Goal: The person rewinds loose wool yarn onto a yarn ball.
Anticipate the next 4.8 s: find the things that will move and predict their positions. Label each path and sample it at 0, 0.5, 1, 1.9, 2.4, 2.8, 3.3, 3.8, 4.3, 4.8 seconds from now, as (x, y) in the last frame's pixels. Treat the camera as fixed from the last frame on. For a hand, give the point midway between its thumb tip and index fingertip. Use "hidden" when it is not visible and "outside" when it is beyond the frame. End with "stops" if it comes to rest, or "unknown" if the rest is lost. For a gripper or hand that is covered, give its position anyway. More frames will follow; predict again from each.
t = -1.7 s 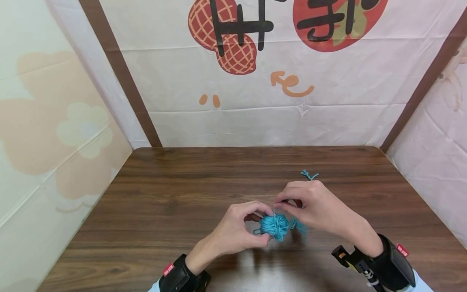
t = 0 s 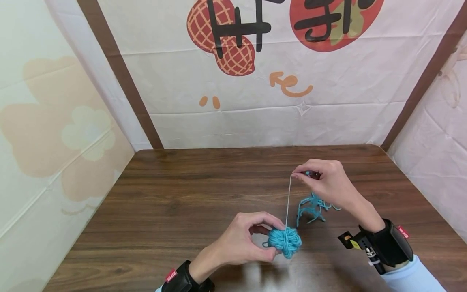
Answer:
turquoise yarn ball: (285, 241) (268, 203) (248, 185) (268, 220) (276, 228) (279, 234) (282, 241) (283, 245) (283, 236) (254, 189)
loose turquoise yarn: (314, 207) (311, 210) (323, 195) (323, 193) (301, 220) (309, 217) (313, 213) (317, 208) (319, 205) (324, 197)
left hand: (271, 241) (253, 206) (236, 190) (257, 220) (261, 227) (264, 233) (268, 240) (268, 243) (265, 232) (241, 194)
right hand: (284, 175) (284, 192) (269, 230) (265, 213) (270, 202) (277, 194) (280, 185) (284, 178) (289, 179) (276, 235)

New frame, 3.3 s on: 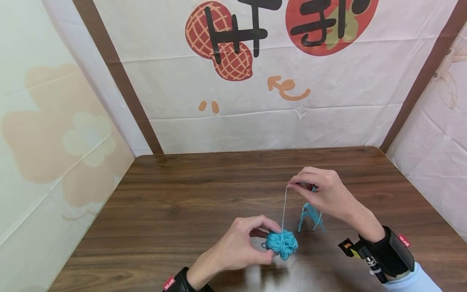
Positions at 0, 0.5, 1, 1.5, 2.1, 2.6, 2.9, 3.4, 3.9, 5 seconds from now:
turquoise yarn ball: (282, 243) (283, 247) (282, 238) (253, 192) (264, 215) (282, 237) (284, 239) (287, 243) (289, 249) (281, 231)
loose turquoise yarn: (312, 214) (316, 210) (318, 207) (322, 199) (323, 199) (317, 190) (314, 188) (312, 224) (314, 218) (318, 208)
left hand: (267, 243) (268, 246) (264, 235) (240, 196) (253, 218) (268, 238) (269, 240) (270, 242) (274, 249) (263, 229)
right hand: (279, 187) (282, 180) (288, 181) (276, 237) (270, 237) (274, 219) (275, 217) (279, 205) (284, 195) (288, 181)

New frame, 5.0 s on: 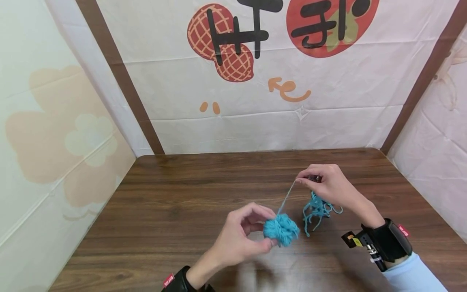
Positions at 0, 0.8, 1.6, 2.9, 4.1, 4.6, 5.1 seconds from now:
turquoise yarn ball: (281, 230) (253, 176) (276, 208) (280, 213) (255, 186) (275, 210) (276, 211)
loose turquoise yarn: (318, 208) (307, 224) (312, 208) (316, 201) (306, 225) (306, 220) (308, 216)
left hand: (263, 228) (242, 178) (263, 209) (262, 211) (245, 188) (262, 210) (263, 212)
right hand: (288, 181) (267, 206) (269, 182) (278, 170) (264, 210) (266, 201) (270, 194)

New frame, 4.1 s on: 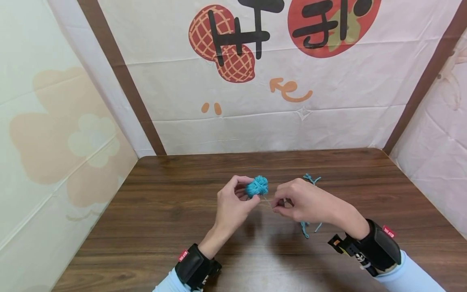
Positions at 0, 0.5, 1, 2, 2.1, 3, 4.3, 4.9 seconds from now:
turquoise yarn ball: (257, 187) (276, 211) (278, 212) (282, 222) (282, 222) (258, 184) (280, 222) (284, 228)
loose turquoise yarn: (308, 225) (308, 221) (310, 217) (318, 206) (318, 206) (311, 219) (308, 219) (316, 212)
left hand: (246, 189) (264, 210) (264, 213) (268, 221) (268, 222) (245, 187) (266, 220) (270, 226)
right hand: (266, 211) (267, 202) (271, 194) (279, 179) (280, 177) (276, 203) (270, 199) (277, 190)

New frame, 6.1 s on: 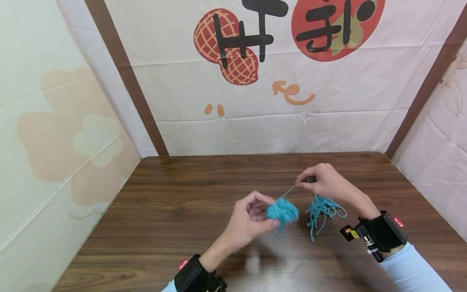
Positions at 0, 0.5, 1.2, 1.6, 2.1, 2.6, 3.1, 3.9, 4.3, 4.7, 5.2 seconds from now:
turquoise yarn ball: (282, 213) (257, 190) (282, 221) (284, 223) (287, 227) (287, 229) (266, 191) (272, 210) (290, 224) (277, 201) (254, 179)
loose turquoise yarn: (322, 209) (314, 229) (312, 223) (318, 216) (322, 213) (323, 209) (322, 213) (318, 187) (314, 222) (318, 213) (317, 225)
left hand: (266, 214) (246, 193) (269, 220) (270, 222) (272, 226) (272, 228) (253, 192) (264, 208) (279, 227) (264, 206) (243, 183)
right hand: (287, 187) (277, 220) (271, 204) (276, 196) (279, 191) (283, 184) (285, 195) (269, 222) (274, 204) (277, 187) (275, 204)

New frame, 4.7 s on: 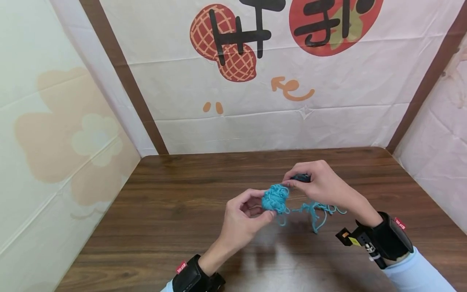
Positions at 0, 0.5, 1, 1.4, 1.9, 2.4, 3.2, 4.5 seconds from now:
turquoise yarn ball: (276, 199) (253, 177) (266, 189) (276, 206) (281, 212) (283, 219) (288, 227) (269, 200)
loose turquoise yarn: (317, 211) (316, 223) (317, 185) (317, 225) (317, 221) (314, 215) (322, 208) (317, 185)
left hand: (263, 204) (241, 181) (256, 190) (266, 205) (268, 214) (271, 219) (274, 226) (258, 202)
right hand: (276, 185) (274, 202) (267, 216) (273, 205) (275, 199) (277, 191) (285, 181) (272, 221)

